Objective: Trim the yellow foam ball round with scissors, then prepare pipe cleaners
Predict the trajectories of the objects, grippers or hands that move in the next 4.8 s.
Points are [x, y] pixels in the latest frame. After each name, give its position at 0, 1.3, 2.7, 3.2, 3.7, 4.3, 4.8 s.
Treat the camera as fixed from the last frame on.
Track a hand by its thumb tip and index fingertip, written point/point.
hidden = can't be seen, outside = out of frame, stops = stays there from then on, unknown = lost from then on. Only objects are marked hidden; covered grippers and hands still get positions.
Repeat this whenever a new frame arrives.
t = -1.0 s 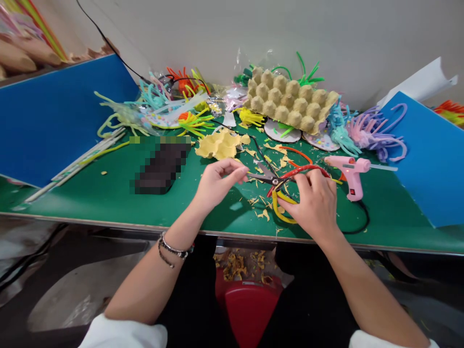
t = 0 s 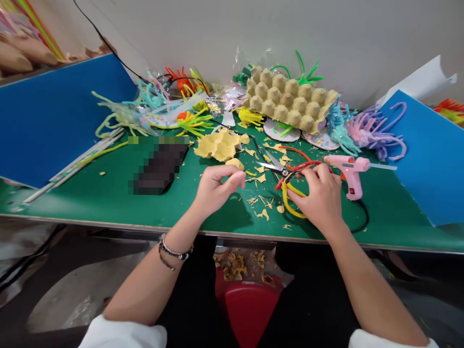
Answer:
small yellow foam ball: [235, 164] [236, 167] [246, 186] stops
large yellowish egg carton tray: [289, 101] [289, 101] [288, 70] [318, 72] [350, 73] [387, 87] [387, 87]
bag of green pipe cleaners: [242, 74] [242, 74] [242, 74] [242, 74] [242, 74] [242, 74] [271, 84]
left hand: [248, 169]/[241, 192] [237, 174]/[235, 164] [250, 196]/[254, 169] [251, 196]/[255, 170] [249, 195]/[254, 171] stops
right hand: [285, 185]/[296, 177] [285, 189]/[282, 186] [318, 93]/[332, 88] unknown

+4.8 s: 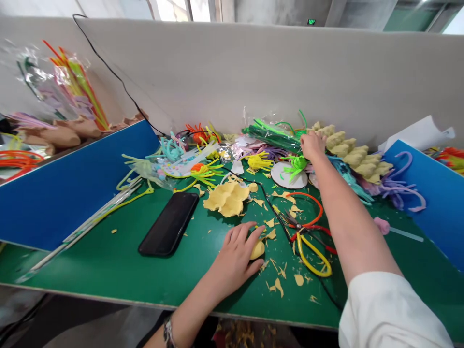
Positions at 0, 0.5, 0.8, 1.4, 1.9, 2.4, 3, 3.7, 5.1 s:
bag of green pipe cleaners: [277, 136] [283, 136] [288, 119] hidden [257, 182] [296, 215] [305, 216] hidden [240, 207]
left hand: [259, 258]/[265, 230] [262, 256]/[266, 228] [270, 258]/[267, 222] [259, 170]/[268, 176] [249, 152]/[259, 157] [238, 155]/[258, 162] [249, 159]/[263, 165] [251, 173]/[278, 174] [197, 176]/[221, 174]
right hand: [301, 142]/[300, 143] [305, 111]/[299, 117] [297, 97]/[291, 107] [352, 86]/[330, 103] [351, 172]/[341, 168] [302, 214]/[303, 200] [303, 215]/[295, 209] [378, 239]/[357, 233] [319, 248]/[321, 243]

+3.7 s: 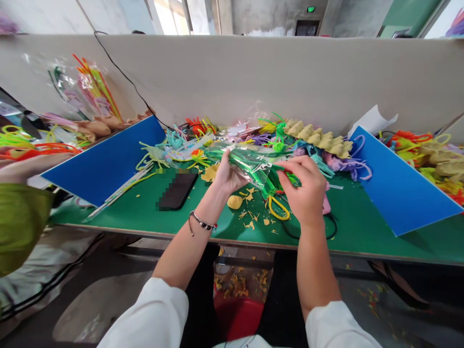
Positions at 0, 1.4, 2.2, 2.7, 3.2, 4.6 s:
scissors with red and yellow handles: [275, 201] [273, 192] [309, 181] [290, 181] [273, 163] [283, 162]
bag of green pipe cleaners: [246, 164] [217, 160] [230, 153] [206, 162] [188, 168] [185, 170]
left hand: [231, 149]/[249, 149] [193, 148]/[208, 146] [207, 141]/[216, 143] unknown
right hand: [281, 168]/[273, 167] [281, 202]/[284, 200] [327, 182]/[290, 193] [300, 183]/[275, 195] [284, 158]/[263, 176] [296, 154]/[272, 171]

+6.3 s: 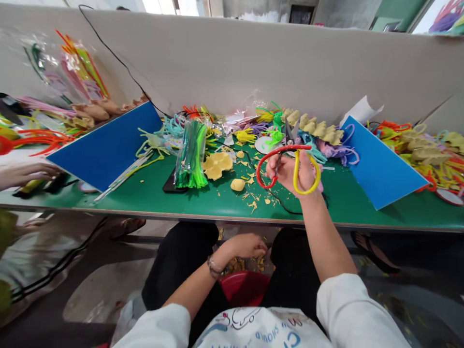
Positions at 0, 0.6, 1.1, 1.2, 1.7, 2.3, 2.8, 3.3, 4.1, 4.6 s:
scissors with red and yellow handles: [290, 156] [279, 160] [273, 165] [264, 167] [253, 178] [245, 179] [234, 173] stops
pink hot glue gun: [314, 173] [314, 173] [314, 173] [314, 173] [314, 173] [315, 172] [344, 170] [290, 161] [254, 160] [252, 165]
left hand: [265, 249]/[265, 247] [264, 182]/[264, 193] [217, 165]/[208, 150] [251, 185]/[237, 155] [261, 192]/[253, 166] [250, 200]/[245, 173] [239, 181]/[226, 165] [283, 186]/[284, 181] [261, 180]/[256, 185] [255, 185]/[253, 191]
right hand: [302, 145]/[275, 167] [269, 159]/[267, 174] [257, 168]/[264, 181] [250, 171]/[257, 178] [246, 189]/[246, 188] [311, 180]/[314, 181] [338, 179]/[338, 184] [280, 172]/[276, 167] [307, 166]/[301, 162] [308, 163]/[303, 162]

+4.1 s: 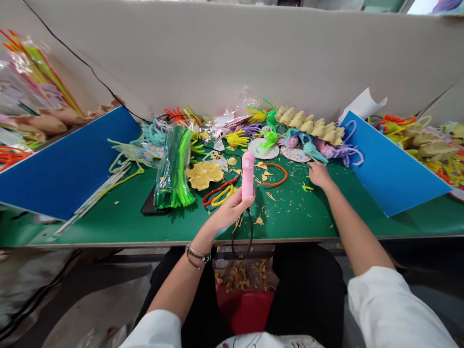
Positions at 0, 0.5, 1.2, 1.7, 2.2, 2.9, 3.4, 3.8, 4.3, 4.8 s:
pink hot glue gun: [248, 174] [245, 177] [246, 159] [242, 153] [231, 155] [227, 162] [219, 166] [224, 176] [229, 182] [232, 182]
left hand: [257, 196]/[253, 202] [251, 203]/[249, 209] [240, 183]/[241, 187] [225, 179]/[226, 188] [211, 186]/[215, 196] [203, 186]/[219, 205] [195, 197]/[215, 213] [205, 211]/[216, 224] [212, 217]/[223, 230] [210, 212]/[224, 231]
right hand: [308, 169]/[302, 165] [308, 165]/[303, 164] [304, 164]/[300, 165] [297, 166]/[298, 162] [298, 165]/[299, 162] [305, 165]/[301, 164] [315, 146]/[313, 149] [315, 165]/[319, 165] [292, 177]/[304, 177] [289, 174]/[300, 174]

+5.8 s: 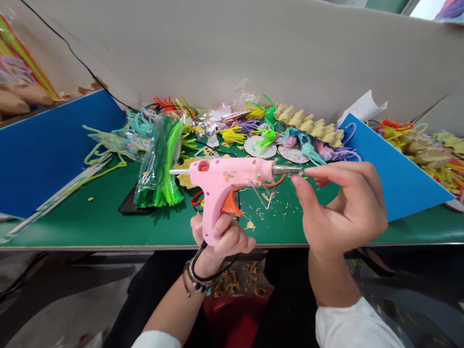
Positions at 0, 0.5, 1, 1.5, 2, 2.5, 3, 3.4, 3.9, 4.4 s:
left hand: [199, 225]/[212, 239] [199, 224]/[214, 237] [198, 207]/[215, 238] [193, 217]/[212, 237] [199, 221]/[214, 235] [200, 222]/[209, 235] [195, 219]/[212, 234] [193, 205]/[210, 235] [196, 216]/[212, 233] [194, 222]/[209, 236]
right hand: [292, 174]/[302, 175] [294, 175]/[301, 169] [295, 172]/[303, 169] [298, 172]/[300, 169] [295, 175]/[299, 166] [292, 173]/[297, 167] stops

